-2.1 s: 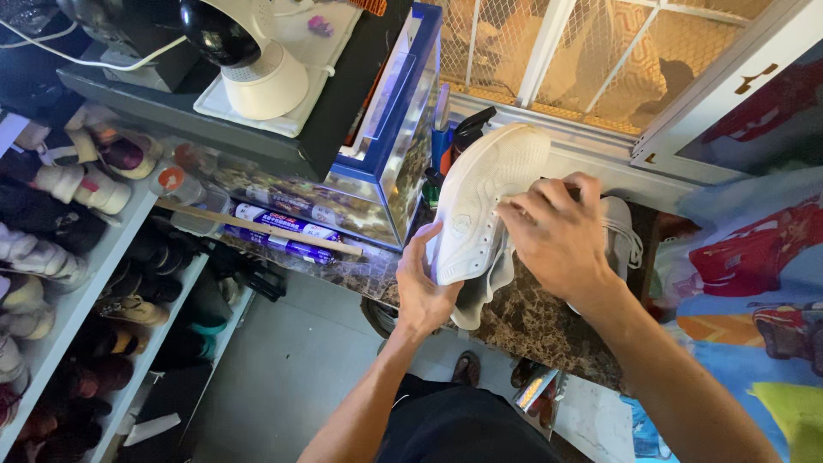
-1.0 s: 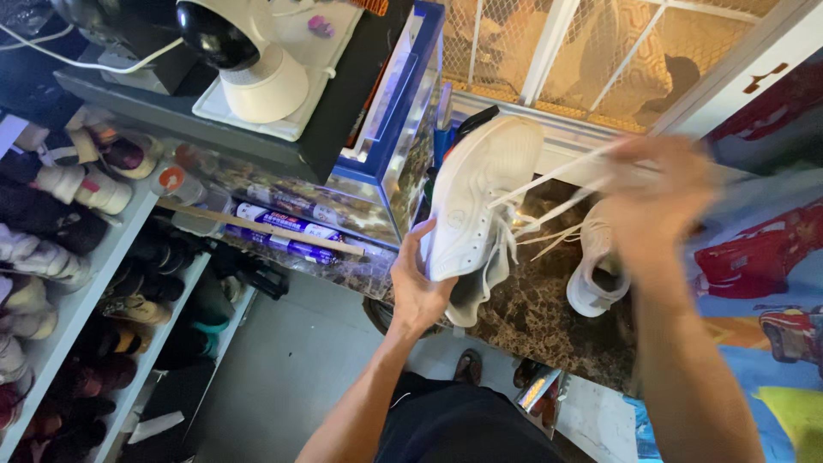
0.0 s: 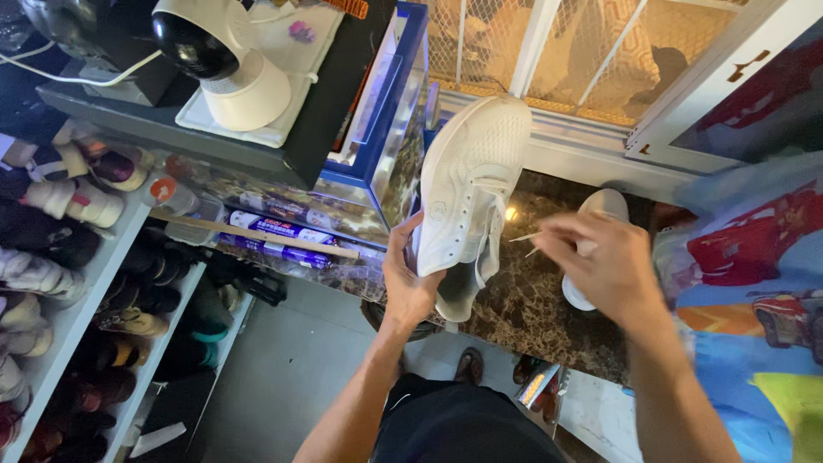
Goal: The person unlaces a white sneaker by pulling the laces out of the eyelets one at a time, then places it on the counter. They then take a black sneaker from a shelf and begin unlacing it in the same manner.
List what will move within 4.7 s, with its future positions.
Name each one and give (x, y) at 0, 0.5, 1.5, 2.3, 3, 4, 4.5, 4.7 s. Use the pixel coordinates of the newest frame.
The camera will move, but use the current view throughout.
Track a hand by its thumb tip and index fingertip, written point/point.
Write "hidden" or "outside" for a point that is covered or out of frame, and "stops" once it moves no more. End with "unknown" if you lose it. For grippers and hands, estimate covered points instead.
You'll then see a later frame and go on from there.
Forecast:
white sneaker: (469, 199) (469, 196) (489, 199) (455, 198) (465, 187) (475, 189) (478, 187) (485, 187)
white shoelace: (491, 212) (496, 215) (529, 195) (490, 197) (522, 253) (638, 248) (651, 242) (643, 222)
left hand: (445, 263)/(423, 213) (460, 254)/(422, 214) (469, 252)/(434, 211) (447, 240)/(409, 209) (450, 227)/(419, 200) (452, 236)/(426, 198) (456, 236)/(426, 196) (458, 233)/(433, 197)
right hand: (542, 244)/(546, 227) (490, 286)/(492, 283) (547, 179)/(557, 179) (520, 200)/(516, 200) (546, 329)/(533, 302) (763, 299)/(725, 258) (745, 307)/(723, 267) (750, 299)/(733, 260)

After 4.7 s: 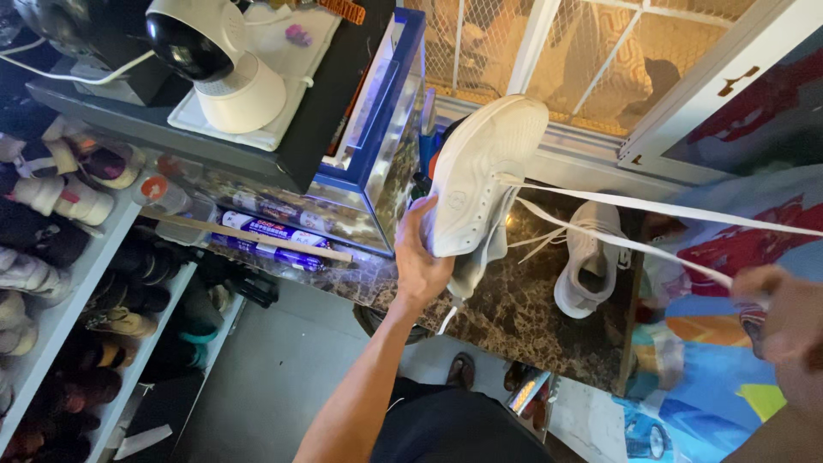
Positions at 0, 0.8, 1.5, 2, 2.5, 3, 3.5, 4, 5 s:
white sneaker: (481, 189) (478, 198) (477, 233) (443, 280) (453, 272) (503, 255) (533, 251) (548, 241) (560, 235)
white sneaker: (589, 257) (589, 257) (589, 257) (589, 257) (589, 257) (589, 257) (614, 229) (638, 243) (680, 249)
white shoelace: (637, 225) (478, 256) (590, 160) (656, 225) (718, 285) (776, 342) (776, 361) (801, 369) (727, 258)
left hand: (454, 234)/(430, 198) (456, 244)/(429, 205) (452, 267)/(433, 232) (421, 308)/(409, 279) (432, 302)/(422, 267) (484, 283)/(475, 250) (515, 274)/(506, 242) (535, 263)/(523, 234) (608, 306)/(604, 284)
right hand: (742, 301)/(724, 263) (551, 242)/(555, 231) (676, 114)/(671, 123) unknown

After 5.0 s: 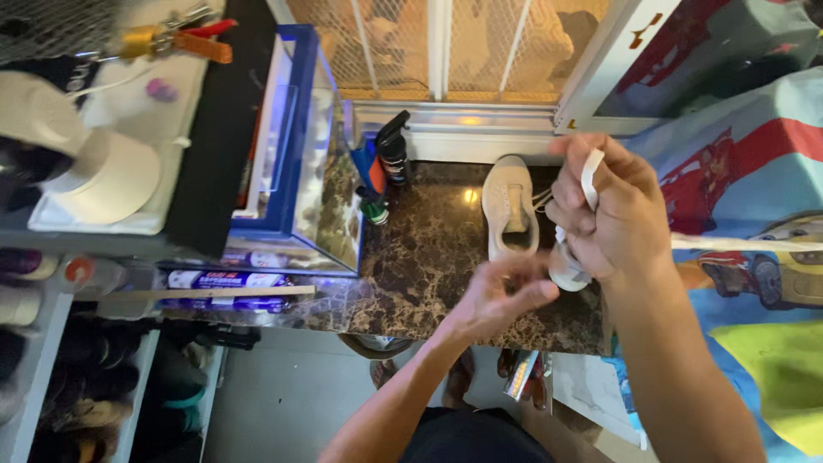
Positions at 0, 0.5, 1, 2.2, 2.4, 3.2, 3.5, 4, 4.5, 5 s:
white sneaker: (568, 264) (568, 264) (568, 264) (568, 264) (568, 264) (568, 264) (568, 264) (568, 264) (576, 168) (569, 205)
white shoelace: (643, 231) (469, 220) (528, 164) (453, 218) (470, 212) (496, 197) (514, 204) stops
left hand: (554, 291)/(552, 265) (501, 259)/(520, 241) (394, 207)/(414, 219) (376, 167)/(389, 176) (390, 179)/(400, 182) (442, 205)/(442, 205) (477, 225)/(459, 207) (503, 249)/(501, 211) (518, 261)/(495, 228) (506, 280)/(485, 249)
right hand: (584, 154)/(562, 158) (413, 18)/(376, 39) unknown

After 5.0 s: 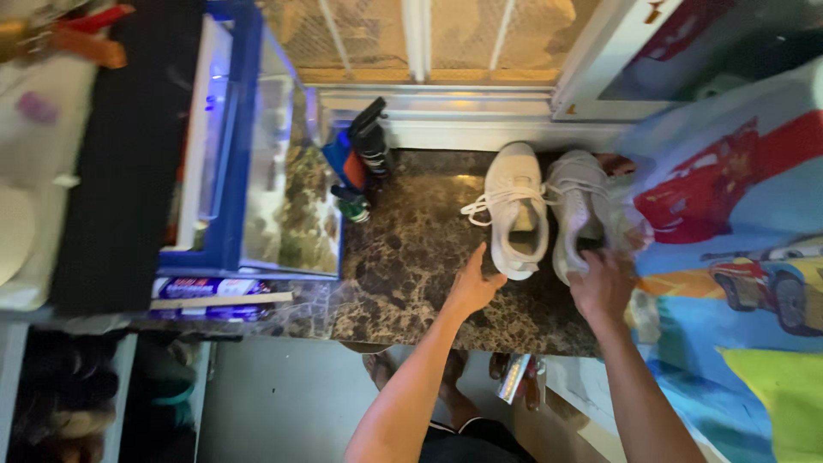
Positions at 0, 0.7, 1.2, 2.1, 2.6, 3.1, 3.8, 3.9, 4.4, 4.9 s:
white sneaker: (579, 213) (541, 234) (541, 234) (541, 234) hidden hidden hidden hidden hidden hidden
small green spray bottle: (352, 205) (352, 205) (383, 195) (407, 149) (412, 148) hidden hidden hidden hidden hidden
left hand: (503, 279)/(479, 244) (412, 343)/(395, 326) (378, 355)/(363, 336) (368, 355)/(354, 338) (327, 364)/(311, 347) (196, 460)/(174, 439) outside outside outside outside
right hand: (571, 272)/(584, 251) (362, 212)/(369, 183) (385, 183)/(398, 172) (420, 146)/(449, 125) (391, 310)/(390, 299) (265, 400)/(262, 387) (256, 432)/(255, 419) (256, 427)/(254, 413) outside/(176, 445) outside

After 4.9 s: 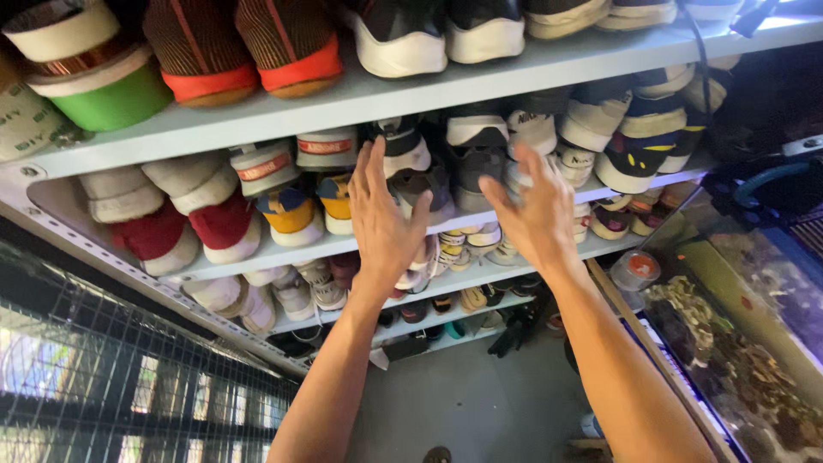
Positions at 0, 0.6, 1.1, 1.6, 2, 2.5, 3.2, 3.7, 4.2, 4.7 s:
black sneaker with white sole: (476, 129) (459, 123) (455, 124) (451, 136) (465, 158) (474, 242) (479, 188) (667, 370) outside outside
black sneaker with white sole: (404, 145) (400, 142) (394, 148) (393, 170) (375, 169) (357, 181) (361, 233) (486, 326) outside outside
left hand: (427, 197)/(381, 142) (406, 146)/(377, 122) (405, 170)/(381, 145) (405, 210)/(378, 200) (379, 199)/(362, 157) (367, 210)/(349, 175) (344, 305)/(316, 279) (418, 403)/(398, 373) outside outside
right hand: (485, 184)/(518, 148) (447, 137)/(505, 105) (450, 158)/(501, 94) (450, 163)/(476, 122) (482, 209)/(522, 159) (544, 329)/(615, 291) (507, 261)/(559, 233) (620, 447)/(717, 461) outside outside

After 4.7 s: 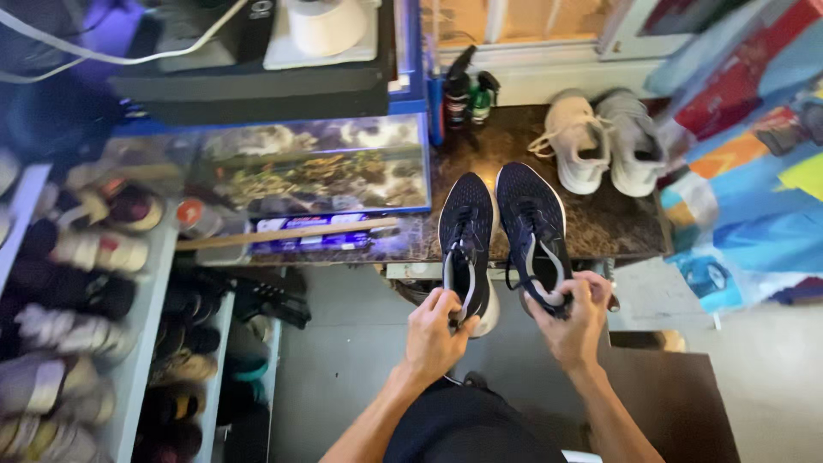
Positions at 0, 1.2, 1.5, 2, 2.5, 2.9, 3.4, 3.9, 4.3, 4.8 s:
black sneaker with white sole: (534, 234) (531, 178) (536, 158) (516, 159) (500, 178) (487, 171) (491, 169) (502, 167) (495, 165) (508, 162)
black sneaker with white sole: (467, 251) (465, 195) stops
left hand: (474, 321)/(456, 310) (488, 255)/(472, 234) (497, 180)/(524, 178) (491, 163)/(537, 163) (479, 172)/(516, 176) (466, 169)/(501, 170) (463, 172)/(509, 169) (462, 172)/(504, 161) (463, 170)/(511, 161) (467, 172)/(518, 173)
right hand: (531, 298)/(560, 295) (534, 229)/(557, 221) (551, 228)/(587, 214) (595, 174)/(598, 133) (630, 109)/(630, 108) (615, 168)/(606, 131) (559, 170)/(547, 153) (563, 168)/(557, 160) (561, 187)/(558, 162) (539, 191)/(537, 169)

